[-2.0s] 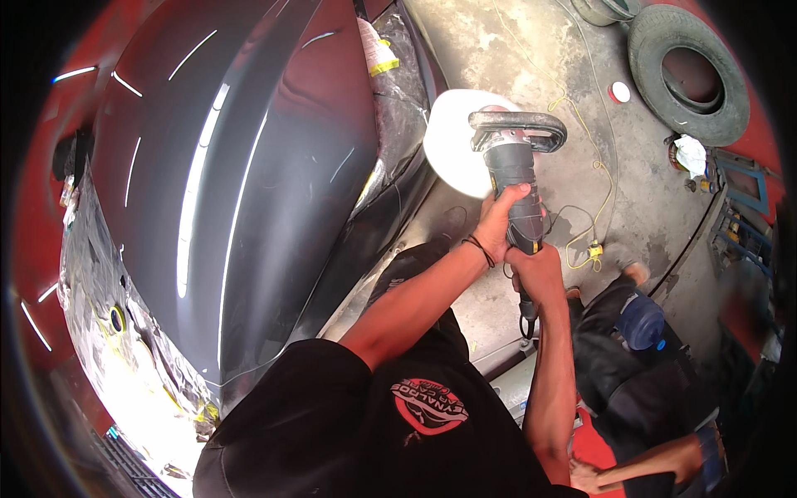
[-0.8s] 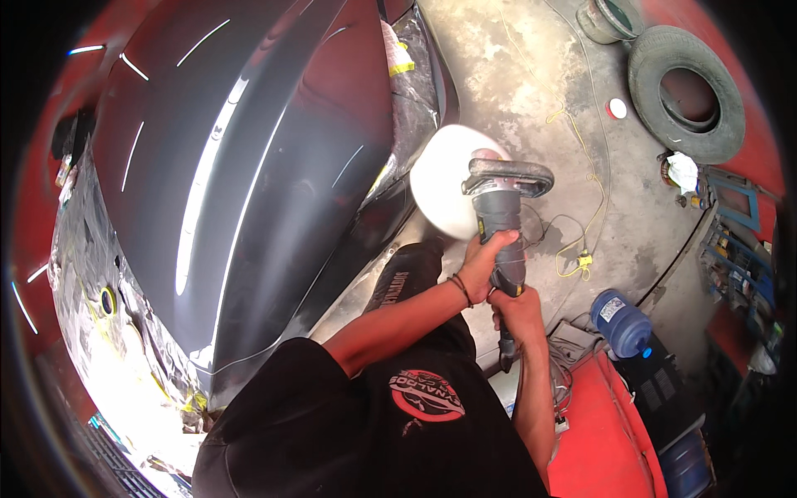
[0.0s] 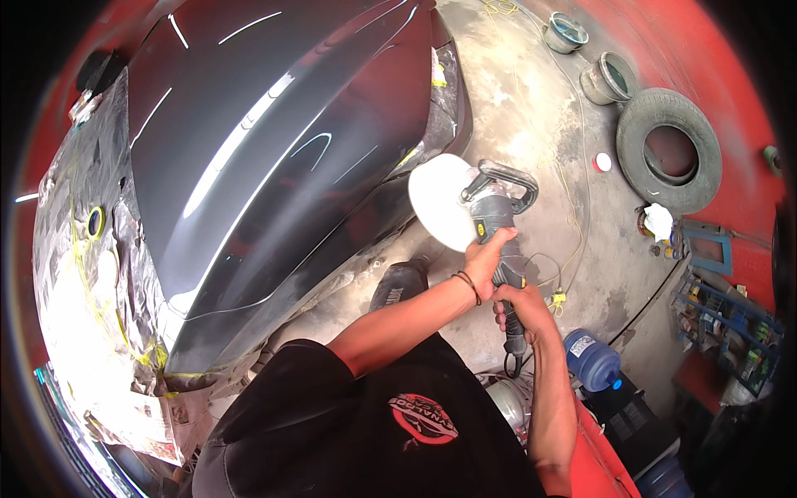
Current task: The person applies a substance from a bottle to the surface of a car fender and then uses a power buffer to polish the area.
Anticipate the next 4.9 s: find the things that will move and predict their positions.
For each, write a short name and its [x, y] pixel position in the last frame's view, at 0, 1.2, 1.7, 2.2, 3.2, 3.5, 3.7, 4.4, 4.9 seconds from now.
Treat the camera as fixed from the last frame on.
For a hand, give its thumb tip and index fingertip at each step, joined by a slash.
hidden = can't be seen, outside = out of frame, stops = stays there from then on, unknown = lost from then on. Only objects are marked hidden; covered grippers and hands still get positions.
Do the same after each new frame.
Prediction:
power buffer with white pad: [488, 209] [421, 274] [426, 277] [466, 280] [456, 246] [396, 280] [393, 277] [419, 231] [344, 273]
left hand: [511, 229]/[507, 236] [440, 309]/[434, 297] [444, 304]/[436, 301] [478, 308]/[468, 303] [474, 276]/[447, 265] [428, 308]/[406, 292] [416, 305]/[394, 286] [424, 265]/[410, 249] [372, 286]/[347, 271]
right hand: [494, 293]/[495, 298] [422, 352]/[422, 353] [421, 346]/[420, 347] [451, 353]/[451, 356] [446, 325]/[432, 311] [396, 342]/[390, 320] [382, 325]/[376, 309] [390, 278]/[384, 262] [371, 296]/[367, 279]

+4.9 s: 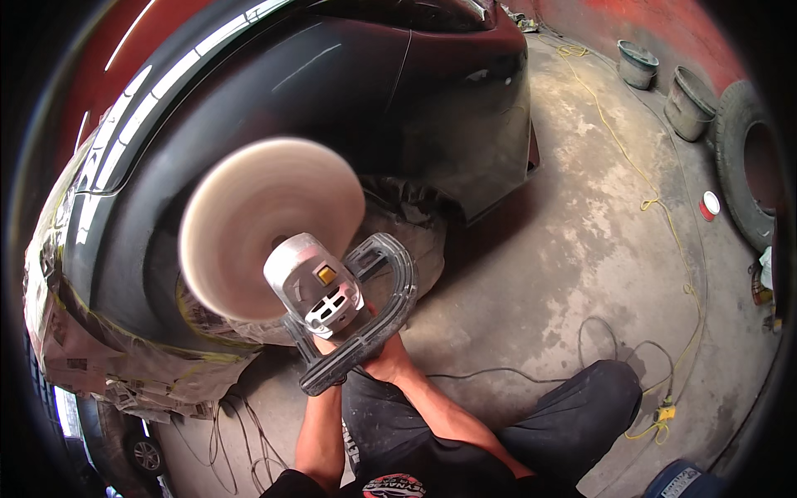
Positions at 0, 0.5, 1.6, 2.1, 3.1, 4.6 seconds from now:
power buffer with white pad: [318, 295] [479, 239] [407, 234] [466, 242] [519, 245] [585, 225]
left hand: [362, 337]/[333, 302] [467, 302]/[456, 268] [431, 315]/[431, 278] [490, 304]/[478, 272] [537, 289]/[519, 281] [597, 250]/[583, 259]
right hand: [346, 349]/[351, 318] [418, 320]/[426, 296] [407, 331]/[413, 314] [448, 332]/[450, 322] [493, 337]/[490, 340] [576, 296]/[578, 301]

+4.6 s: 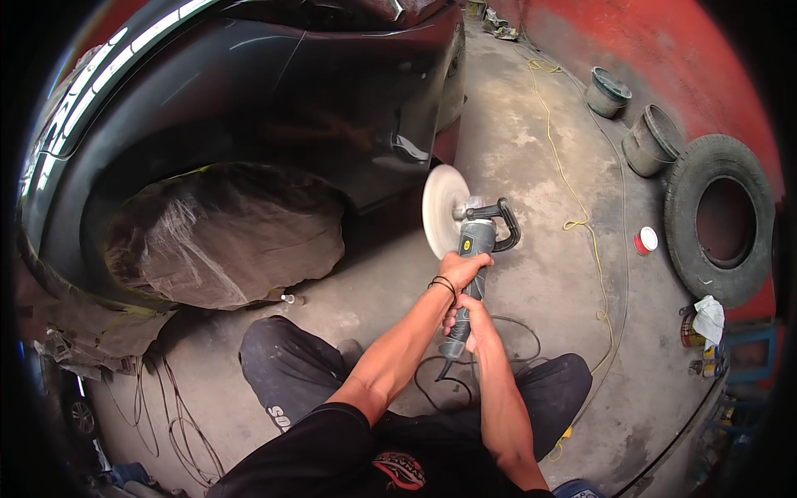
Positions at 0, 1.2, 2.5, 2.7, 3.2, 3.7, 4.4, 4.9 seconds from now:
power buffer with white pad: [476, 232] [442, 232] [411, 250] [393, 259] [298, 235] [336, 277] [341, 260] [384, 220]
left hand: [486, 258]/[473, 264] [442, 272]/[409, 252] [411, 283]/[387, 265] [392, 294]/[362, 278] [323, 314]/[280, 286] [341, 322]/[311, 302] [350, 310]/[325, 292] [393, 275]/[380, 255]
right hand: [453, 300]/[454, 305] [411, 285]/[393, 283] [391, 298]/[376, 293] [367, 312]/[346, 310] [242, 380]/[234, 373] [273, 359]/[263, 348] [284, 355]/[281, 332] [337, 310]/[337, 313]

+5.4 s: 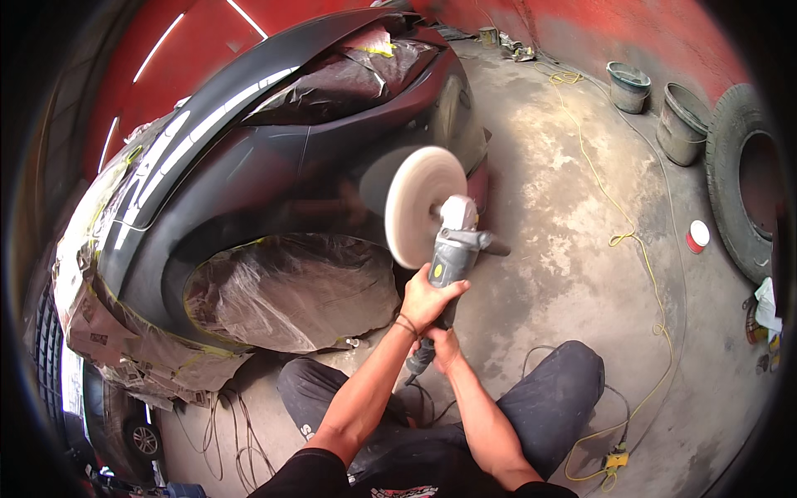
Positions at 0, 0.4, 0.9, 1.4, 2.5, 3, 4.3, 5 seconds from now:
power buffer with white pad: [455, 242] [419, 241] [387, 280] [358, 275] [393, 273] [280, 302] [276, 182] [205, 194]
left hand: [462, 284]/[444, 273] [438, 288]/[428, 274] [403, 322]/[394, 308] [378, 323]/[376, 302] [391, 326]/[387, 298] [307, 332]/[323, 304] [294, 216]/[323, 204] [195, 187]/[223, 174]
right hand: [419, 328]/[414, 323] [404, 332]/[405, 323] [377, 364]/[379, 358] [376, 358]/[378, 347] [377, 345]/[385, 331] [340, 351]/[341, 326] [364, 307]/[377, 301] [282, 256]/[305, 231]

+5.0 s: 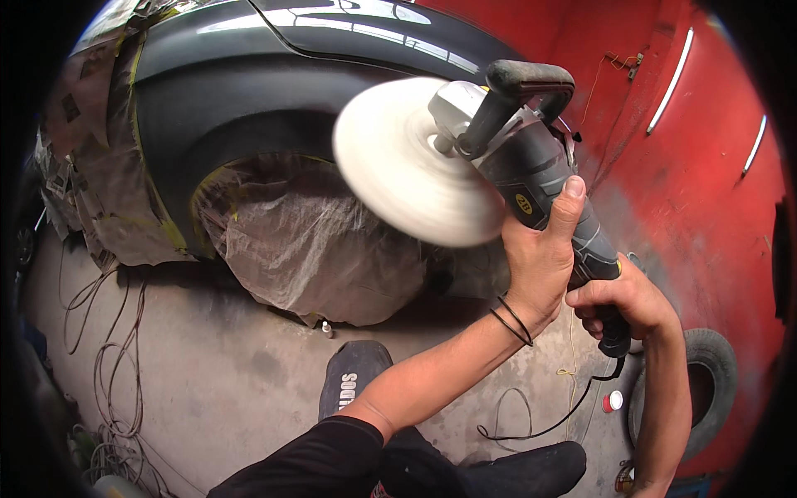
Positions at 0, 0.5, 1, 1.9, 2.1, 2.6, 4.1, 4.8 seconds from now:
power buffer with white pad: [504, 156] [561, 181] [454, 141] [489, 199] [412, 190] [533, 259] [533, 244] [430, 221]
left hand: [573, 185]/[571, 194] [617, 210]/[608, 225] [516, 167]/[526, 178] [518, 260]/[519, 258] [440, 242]/[462, 228] [537, 310]/[531, 306] [540, 301]/[535, 302] [470, 282]/[474, 273]
right hand: [572, 300]/[575, 290] [599, 322]/[605, 320] [529, 291]/[539, 283] [473, 339]/[477, 337] [436, 331]/[440, 317] [474, 359]/[477, 362] [480, 356]/[481, 360] [436, 361]/[438, 348]

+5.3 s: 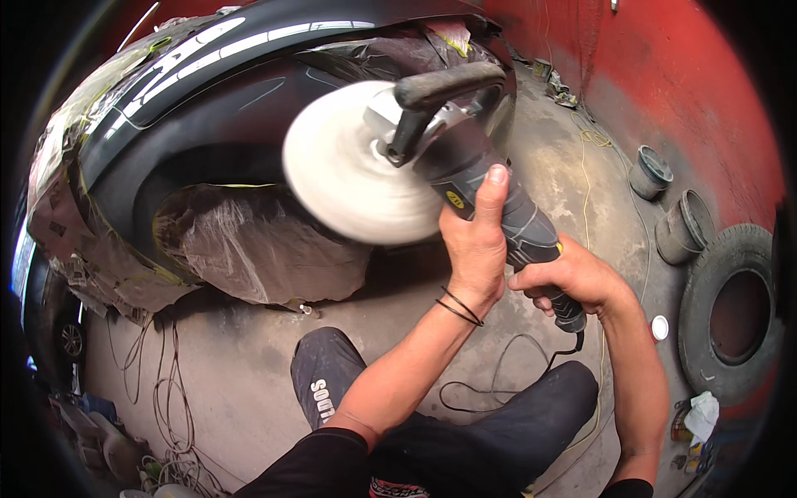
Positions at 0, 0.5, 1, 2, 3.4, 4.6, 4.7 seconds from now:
power buffer with white pad: [442, 156] [541, 158] [446, 255] [487, 248] [445, 224] [442, 220] [457, 221]
left hand: [496, 171]/[504, 182] [571, 189]/[558, 198] [480, 290]/[469, 287] [511, 286]/[495, 280] [482, 267]/[457, 248] [469, 269]/[450, 250] [480, 276]/[445, 242]
right hand: [517, 281]/[525, 277] [550, 271]/[552, 272] [456, 350]/[458, 351] [469, 345]/[469, 344] [431, 305]/[437, 288] [423, 302]/[429, 287] [423, 305]/[426, 289]

